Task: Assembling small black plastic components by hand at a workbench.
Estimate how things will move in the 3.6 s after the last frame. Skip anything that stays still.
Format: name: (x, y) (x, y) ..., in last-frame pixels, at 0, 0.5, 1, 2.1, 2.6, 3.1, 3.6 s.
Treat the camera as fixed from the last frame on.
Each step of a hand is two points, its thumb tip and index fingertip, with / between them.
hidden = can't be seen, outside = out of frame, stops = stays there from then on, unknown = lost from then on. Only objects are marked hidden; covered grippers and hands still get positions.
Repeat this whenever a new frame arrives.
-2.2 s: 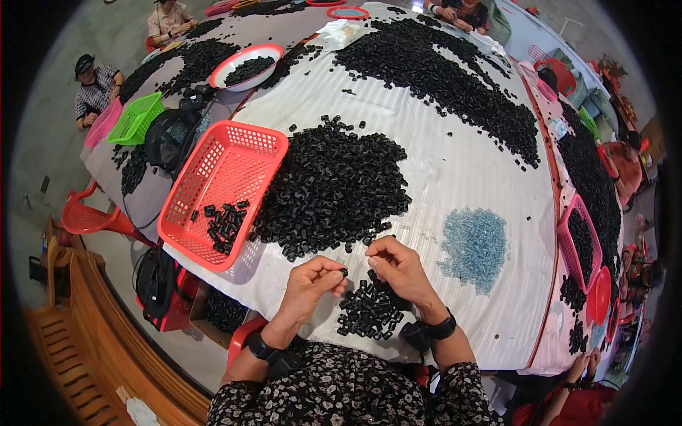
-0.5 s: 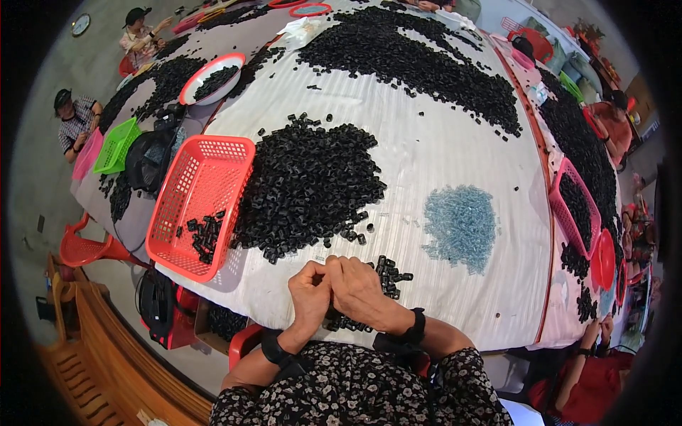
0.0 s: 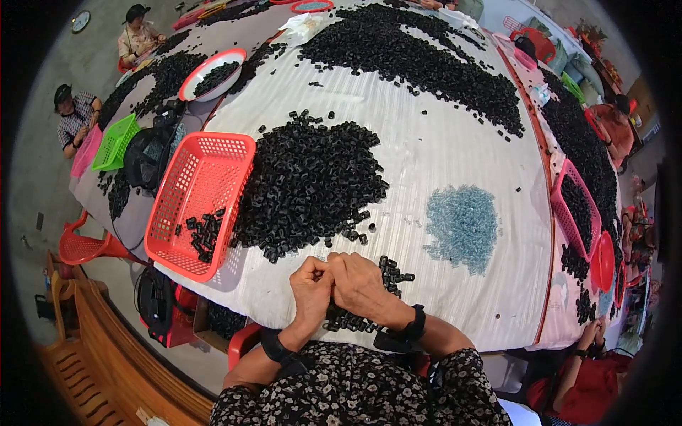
left hand: (335, 267)/(332, 273) (331, 267)/(330, 267) (328, 266)/(329, 266) (328, 268)/(325, 276) (333, 268)/(330, 275) (333, 269)/(332, 271) (215, 244)/(214, 234)
right hand: (336, 274)/(334, 262) (338, 273)/(335, 259) (339, 262)/(335, 260) (336, 279)/(329, 263) (337, 279)/(330, 265) (336, 280)/(329, 262) (388, 221)/(383, 212)

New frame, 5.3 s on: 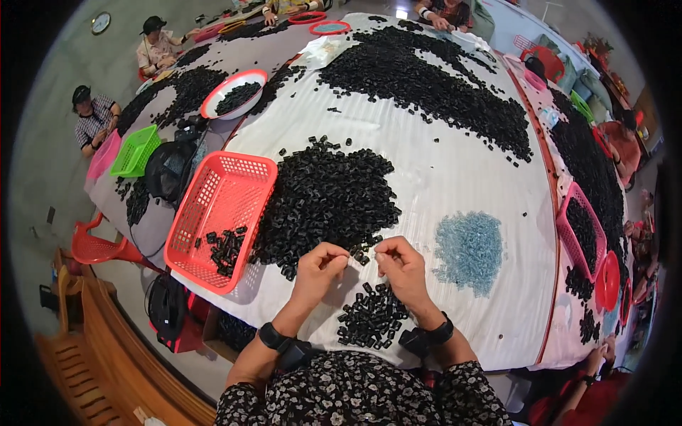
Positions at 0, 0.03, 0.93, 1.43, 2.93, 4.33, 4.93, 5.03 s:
small black plastic shell: hidden hidden (337, 280) (337, 301) (330, 298) (333, 281) (340, 287) (341, 288)
small black plastic cap: hidden hidden hidden hidden (364, 254) (349, 278) (344, 287) (344, 288)
left hand: (344, 259)/(347, 256) (343, 260)/(345, 257) (335, 279)/(335, 276) (336, 302)/(334, 300) (324, 299)/(327, 293) (324, 281)/(327, 277) (336, 289)/(336, 285) (338, 291)/(337, 287)
right hand: (379, 254)/(379, 249) (376, 255)/(377, 251) (345, 278)/(346, 275) (342, 300)/(347, 299) (373, 256)/(367, 248) (355, 277)/(346, 270) (349, 287)/(350, 284) (350, 287)/(351, 283)

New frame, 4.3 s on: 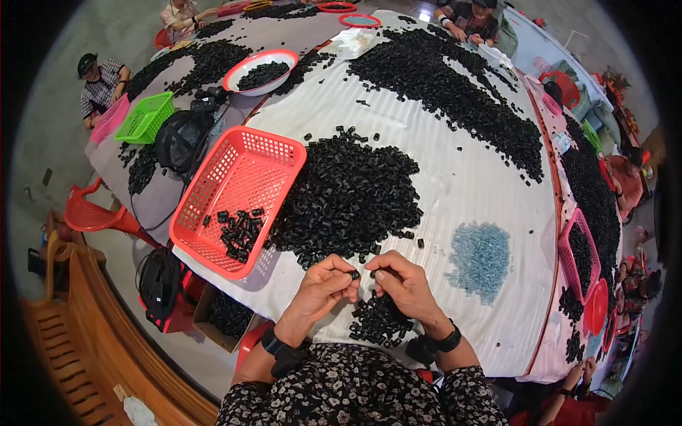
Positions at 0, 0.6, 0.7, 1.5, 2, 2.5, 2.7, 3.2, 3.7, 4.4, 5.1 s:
left hand: (346, 275)/(350, 270) (357, 284)/(356, 279) (358, 286)/(358, 281) (358, 283)/(355, 284) (359, 283)/(358, 283) (361, 283)/(355, 286) (361, 284)/(354, 289) (363, 280)/(358, 284) (362, 278)/(362, 277) (352, 273)/(355, 273) (360, 280)/(362, 280)
right hand: (379, 273)/(371, 265) (371, 283)/(372, 280) (371, 283)/(372, 279) (368, 284)/(366, 273) (374, 282)/(369, 278) (363, 297)/(364, 280) (361, 295)/(362, 281) (365, 285)/(366, 275) (364, 286)/(367, 265) (378, 274)/(370, 264) (377, 276)/(372, 269)

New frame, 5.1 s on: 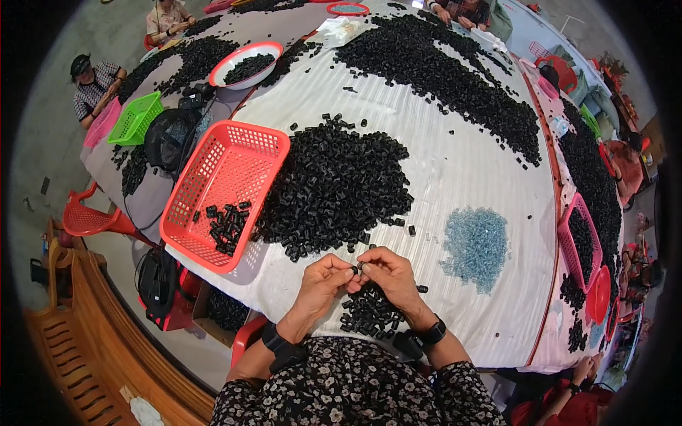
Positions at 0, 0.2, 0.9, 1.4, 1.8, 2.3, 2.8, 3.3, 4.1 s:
small black plastic shell: (355, 269) (356, 269) hidden hidden (311, 243) hidden hidden hidden hidden
left hand: (349, 270)/(351, 270) (350, 270)/(351, 270) (352, 272)/(346, 278) (354, 273)/(345, 279) (304, 246)/(307, 233) (234, 229)/(221, 215) (372, 247)/(376, 241) (372, 250)/(372, 241) (358, 282)/(358, 273)
right hand: (366, 266)/(361, 258) (364, 267)/(360, 261) (354, 286)/(353, 267) (353, 284)/(351, 268) (415, 236)/(421, 231) (424, 228)/(429, 225) (414, 227)/(418, 225) (423, 220)/(426, 221) (421, 223)/(424, 220)

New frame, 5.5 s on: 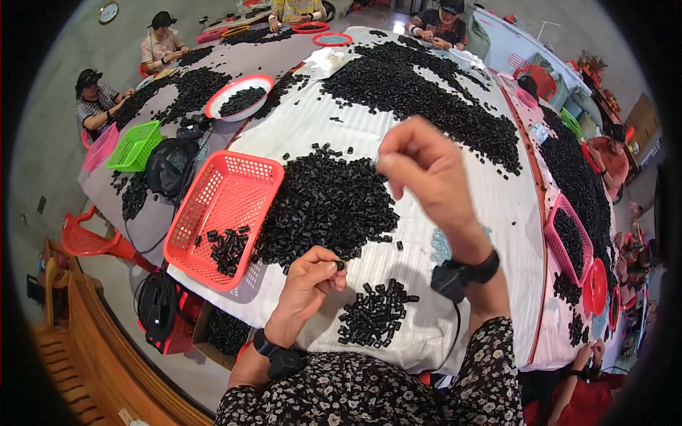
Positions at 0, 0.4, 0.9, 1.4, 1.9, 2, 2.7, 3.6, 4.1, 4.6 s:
small black plastic shell: (340, 265) (340, 265) (339, 275) (338, 287) (349, 302) (345, 298) (335, 281) (342, 274) stops
small black plastic cap: hidden hidden hidden hidden hidden hidden hidden (362, 257) (352, 273) (350, 276)
left hand: (333, 262)/(336, 260) (330, 266)/(333, 259) (338, 276)/(337, 273) (335, 289)/(333, 285) (343, 300)/(342, 296) (339, 296)/(339, 293) (330, 280)/(329, 278) (338, 274)/(339, 268) (342, 277)/(342, 274) (342, 279)/(340, 276)
right hand: (386, 159)/(388, 159) (356, 261)/(358, 256) (350, 273)/(351, 270) (344, 286)/(351, 286) (358, 293)/(358, 286) (363, 267)/(365, 263) (393, 243)/(393, 237) (365, 260)/(363, 254) (356, 273)/(356, 268) (355, 276)/(353, 270)

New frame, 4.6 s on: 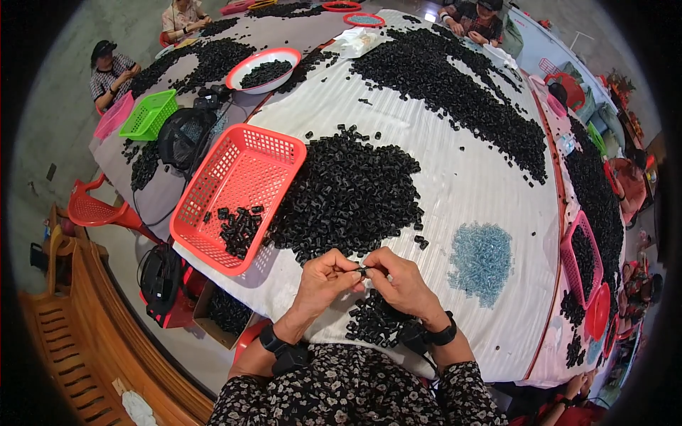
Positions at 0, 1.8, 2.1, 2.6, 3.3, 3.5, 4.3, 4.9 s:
tiny translucent blue insert: hidden hidden hidden hidden (386, 261) (374, 264) stops
left hand: (357, 274)/(354, 270) (210, 222)/(208, 219) (326, 252)/(333, 244) (420, 253)/(425, 249) (362, 269)/(361, 264) (369, 269)/(372, 261) (359, 271)/(362, 264) (361, 273)/(364, 265)
right hand: (371, 272)/(370, 265) (443, 238)/(443, 236) (454, 223)/(457, 220) (463, 227)/(469, 225) (391, 261)/(393, 258) (379, 265)/(381, 261) (380, 268)/(381, 267) (375, 266)/(376, 262)

